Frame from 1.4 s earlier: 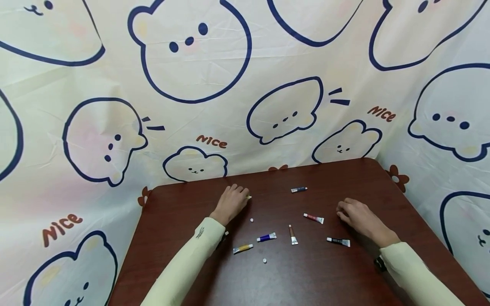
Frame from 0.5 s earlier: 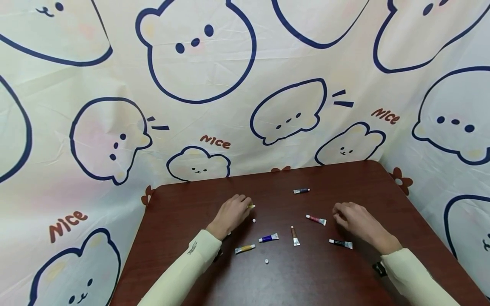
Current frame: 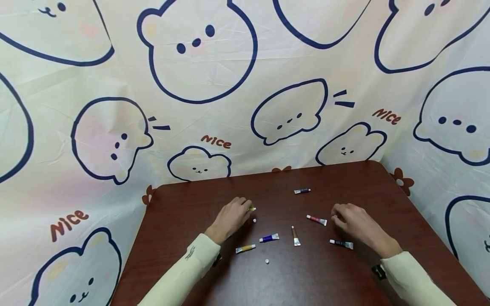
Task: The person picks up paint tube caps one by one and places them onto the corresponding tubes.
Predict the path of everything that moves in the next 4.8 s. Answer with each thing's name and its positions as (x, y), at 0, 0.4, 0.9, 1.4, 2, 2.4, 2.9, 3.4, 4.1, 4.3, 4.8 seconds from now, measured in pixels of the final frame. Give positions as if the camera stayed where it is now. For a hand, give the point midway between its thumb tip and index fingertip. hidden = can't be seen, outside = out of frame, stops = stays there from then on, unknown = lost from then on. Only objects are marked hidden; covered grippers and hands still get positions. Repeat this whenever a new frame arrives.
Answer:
yellow-green paint tube: (253, 209) (253, 212) (255, 215) (259, 218) (263, 221) (266, 223) (270, 226) (273, 228) (278, 230) (279, 231) (282, 233)
small white tube cap: hidden hidden hidden (318, 222) (314, 222) (310, 224) (305, 228) (301, 230) (295, 231) (294, 232) (290, 233)
left hand: (247, 211) (247, 215) (248, 217) (252, 220) (258, 223) (260, 225) (264, 228) (268, 231) (272, 233) (273, 234) (276, 236)
right hand: (328, 218) (324, 219) (318, 220) (313, 221) (308, 223) (303, 226) (298, 230) (294, 232) (289, 233) (288, 234) (284, 235)

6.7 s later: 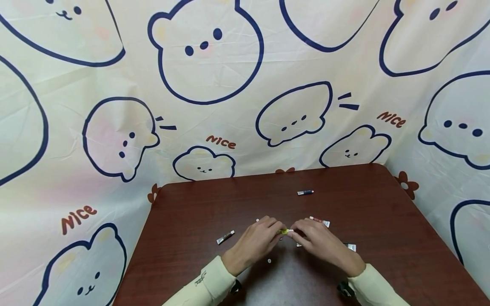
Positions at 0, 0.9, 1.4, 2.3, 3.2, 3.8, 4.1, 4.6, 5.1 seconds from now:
yellow-green paint tube: (283, 231) (284, 231) (285, 232) (284, 232) (272, 223) (262, 222) (262, 222) (264, 222) (265, 225)
small white tube cap: (291, 231) (290, 231) (291, 231) (290, 232) (277, 222) (267, 220) (267, 221) (269, 221) (270, 224)
left hand: (280, 235) (279, 234) (280, 234) (279, 235) (266, 225) (256, 223) stops
right hand: (284, 234) (284, 234) (284, 233) (284, 234) (289, 224) (295, 216) (297, 214) (298, 212) (302, 205)

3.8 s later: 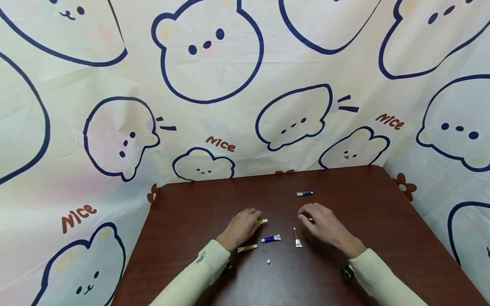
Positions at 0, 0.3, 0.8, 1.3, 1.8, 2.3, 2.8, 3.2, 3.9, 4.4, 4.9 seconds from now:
right hand: (294, 216) (296, 214) (297, 213) (301, 206) (303, 198) (304, 195) (302, 195) (302, 197) (298, 199) (297, 200) (295, 202)

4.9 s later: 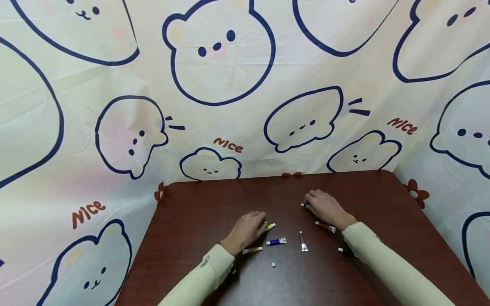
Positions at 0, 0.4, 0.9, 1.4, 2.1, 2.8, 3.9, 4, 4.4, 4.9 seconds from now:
dark blue paint tube: (306, 205) (303, 209) (302, 214) (300, 218) (297, 227) (292, 233) stops
small white tube cap: hidden hidden (273, 225) (274, 228) (277, 231) (283, 233) stops
left hand: (261, 224) (263, 225) (267, 226) (271, 229) (275, 233) (280, 234) stops
right hand: (302, 205) (299, 211) (298, 217) (297, 221) (293, 229) (288, 234) stops

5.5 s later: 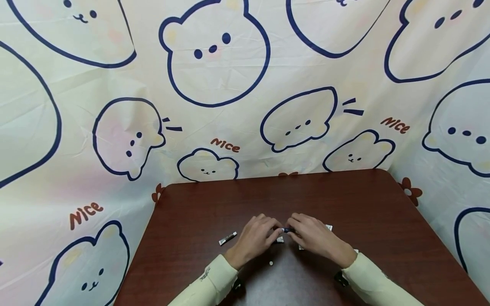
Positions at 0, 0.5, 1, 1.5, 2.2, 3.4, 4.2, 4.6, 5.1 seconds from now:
dark blue paint tube: (287, 229) (288, 230) (287, 230) (289, 228) (302, 216) (321, 206) (324, 208) (323, 208) (327, 211)
small white tube cap: (282, 230) (282, 230) (283, 229) (284, 228) (296, 215) (316, 204) (320, 207) stops
left hand: (278, 230) (278, 230) (278, 231) (278, 229) (274, 231) (268, 237) (271, 255) (271, 262) (268, 266)
right hand: (283, 232) (283, 232) (283, 232) (285, 229) (297, 219) (316, 208) (320, 210) (321, 210) (316, 209)

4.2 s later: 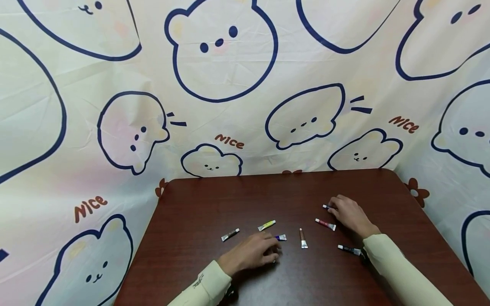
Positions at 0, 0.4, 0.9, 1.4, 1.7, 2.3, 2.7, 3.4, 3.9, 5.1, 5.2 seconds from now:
orange-brown paint tube: (303, 238) (303, 238) (303, 238) (303, 238) (303, 238) (300, 234) (300, 235) (301, 229) (299, 228) (293, 232) (293, 232)
small white tube cap: (273, 261) (273, 261) (273, 261) (273, 261) (273, 261) hidden hidden (273, 239) (275, 232) (281, 231) (282, 231)
left hand: (274, 253) (273, 260) (271, 264) (270, 264) (271, 263) (272, 260) (272, 258) (269, 240) (271, 233) (278, 231) (278, 231)
right hand: (324, 209) (325, 209) (320, 208) (310, 215) (302, 226) (294, 237) (296, 237) (297, 231) (294, 231) (288, 235) (288, 235)

